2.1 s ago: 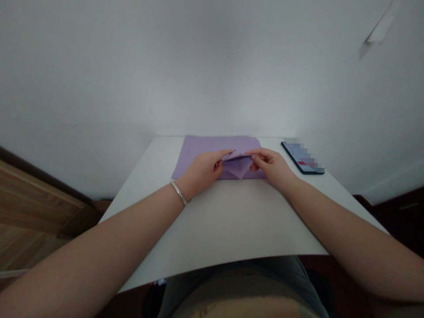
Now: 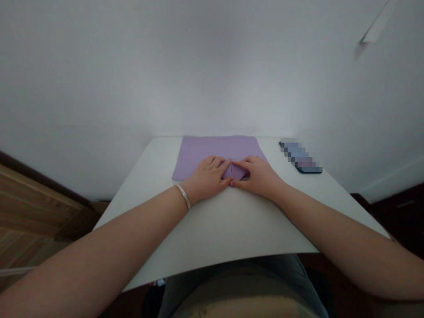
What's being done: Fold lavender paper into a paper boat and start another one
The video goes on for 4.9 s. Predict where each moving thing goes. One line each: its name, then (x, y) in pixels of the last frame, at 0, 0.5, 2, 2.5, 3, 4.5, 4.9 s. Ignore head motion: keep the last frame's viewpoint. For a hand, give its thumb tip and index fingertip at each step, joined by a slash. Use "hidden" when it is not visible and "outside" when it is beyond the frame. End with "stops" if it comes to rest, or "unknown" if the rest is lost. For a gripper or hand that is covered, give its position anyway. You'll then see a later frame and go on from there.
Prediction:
folded lavender paper boat: (233, 172) (232, 173) (234, 171) (238, 162) (239, 165) (238, 156) (235, 155)
left hand: (231, 177)/(231, 161) (234, 181)/(232, 161) (231, 172)/(230, 157) (237, 159)/(239, 159) (240, 162)/(240, 161) (210, 143)/(209, 147) (203, 143)/(201, 146)
right hand: (231, 181)/(232, 163) (230, 185)/(231, 161) (240, 171)/(236, 157) (244, 161)/(240, 159) (243, 161)/(242, 163) (265, 143)/(269, 149) (264, 149)/(269, 150)

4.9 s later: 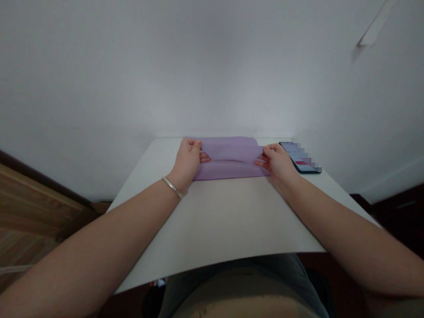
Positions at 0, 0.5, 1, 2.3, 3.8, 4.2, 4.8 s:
folded lavender paper boat: (232, 154) (232, 156) (232, 165) (232, 167) stops
left hand: (200, 141)/(198, 144) (203, 151)/(203, 154) (203, 160)/(199, 164) (225, 174)/(231, 169) (223, 177)/(229, 179) (220, 175)/(222, 177) (224, 178)/(231, 179)
right hand: (262, 147)/(267, 148) (261, 156)/(263, 157) (261, 163)/(262, 166) (249, 170)/(230, 168) (243, 175)/(241, 178) (246, 174)/(243, 175) (246, 176)/(238, 179)

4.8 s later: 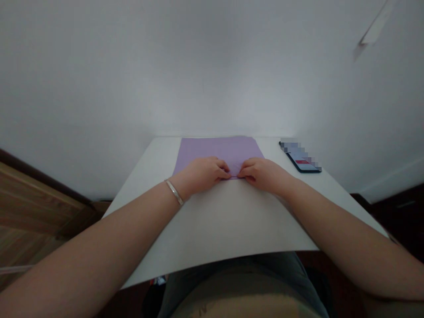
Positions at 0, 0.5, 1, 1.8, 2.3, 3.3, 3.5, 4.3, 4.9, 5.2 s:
left hand: (224, 178)/(231, 179) (215, 180)/(219, 183) (222, 174)/(222, 170) (223, 175)/(223, 163) (223, 175)/(222, 162) (222, 175)/(222, 162) (217, 173)/(218, 163) (208, 157)/(211, 156) (217, 165)/(221, 160) (218, 169)/(222, 169)
right hand: (246, 176)/(238, 179) (256, 177)/(249, 181) (247, 168)/(244, 162) (246, 173)/(242, 162) (245, 174)/(245, 162) (259, 163)/(261, 165) (260, 162)/(261, 166) (256, 156)/(256, 161) (250, 167)/(236, 165) (250, 175)/(236, 167)

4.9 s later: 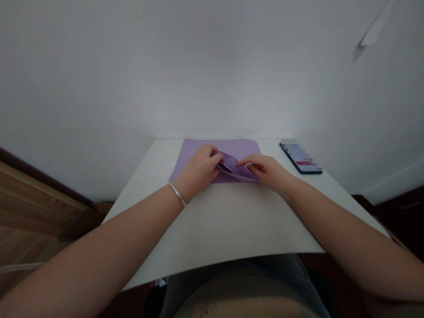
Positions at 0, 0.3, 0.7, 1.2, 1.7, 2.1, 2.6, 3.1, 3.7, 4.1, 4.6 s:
folded lavender paper boat: (232, 167) (232, 166) (236, 163) (239, 156) (238, 154) (239, 156) (239, 155) (241, 154) (237, 154) (236, 162) (238, 164)
left hand: (218, 167)/(222, 162) (219, 171)/(222, 171) (229, 170)/(231, 170) (237, 157)/(241, 161) (236, 156)/(240, 157) (238, 158)/(243, 160) (236, 157)/(238, 165) (230, 150)/(235, 158) (218, 152)/(219, 143) (216, 156)/(219, 148) (214, 157)/(218, 150)
right hand: (250, 169)/(237, 167) (250, 177)/(237, 170) (243, 173)/(237, 164) (246, 160)/(237, 160) (246, 159)/(237, 159) (243, 160)/(235, 161) (248, 158)/(238, 162) (251, 158)/(241, 159) (245, 164)/(245, 165) (241, 174)/(238, 165) (258, 156)/(254, 153)

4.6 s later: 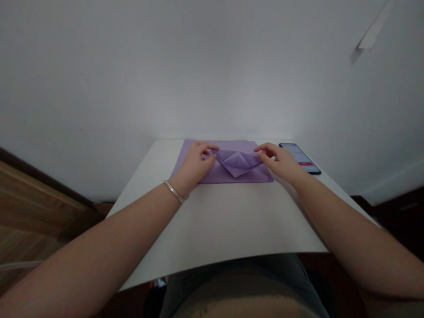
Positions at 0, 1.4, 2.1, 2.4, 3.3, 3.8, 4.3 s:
folded lavender paper boat: (238, 163) (234, 157) (235, 155) (239, 153) (234, 160) (238, 155) (273, 145)
left hand: (213, 155)/(218, 149) (212, 159)/(219, 147) (231, 172)/(236, 164) (232, 170)/(233, 166) (208, 160)/(219, 151) (212, 164)/(205, 143) (224, 183)/(223, 163)
right hand: (257, 155)/(254, 152) (244, 167)/(253, 170) (248, 167)/(241, 165) (241, 169)/(240, 169) (254, 165)/(249, 156) (253, 161)/(256, 161) (280, 151)/(285, 151)

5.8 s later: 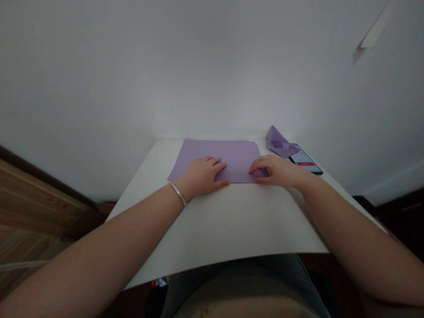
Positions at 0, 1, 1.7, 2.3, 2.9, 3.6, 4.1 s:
lavender paper sheet: (222, 160) (221, 161) (221, 157) (222, 153) (231, 159) (228, 164) (227, 167)
left hand: (228, 183)/(226, 165) (227, 182)/(225, 165) (231, 183)/(227, 165) (223, 163)/(227, 161) (221, 179)/(229, 169) (191, 163)/(192, 165) (193, 158)/(197, 152)
right hand: (257, 180)/(250, 175) (268, 179)/(264, 180) (253, 154)/(254, 154) (255, 158)/(259, 139) (268, 160)/(269, 160) (272, 175)/(264, 172) (272, 175)/(263, 172)

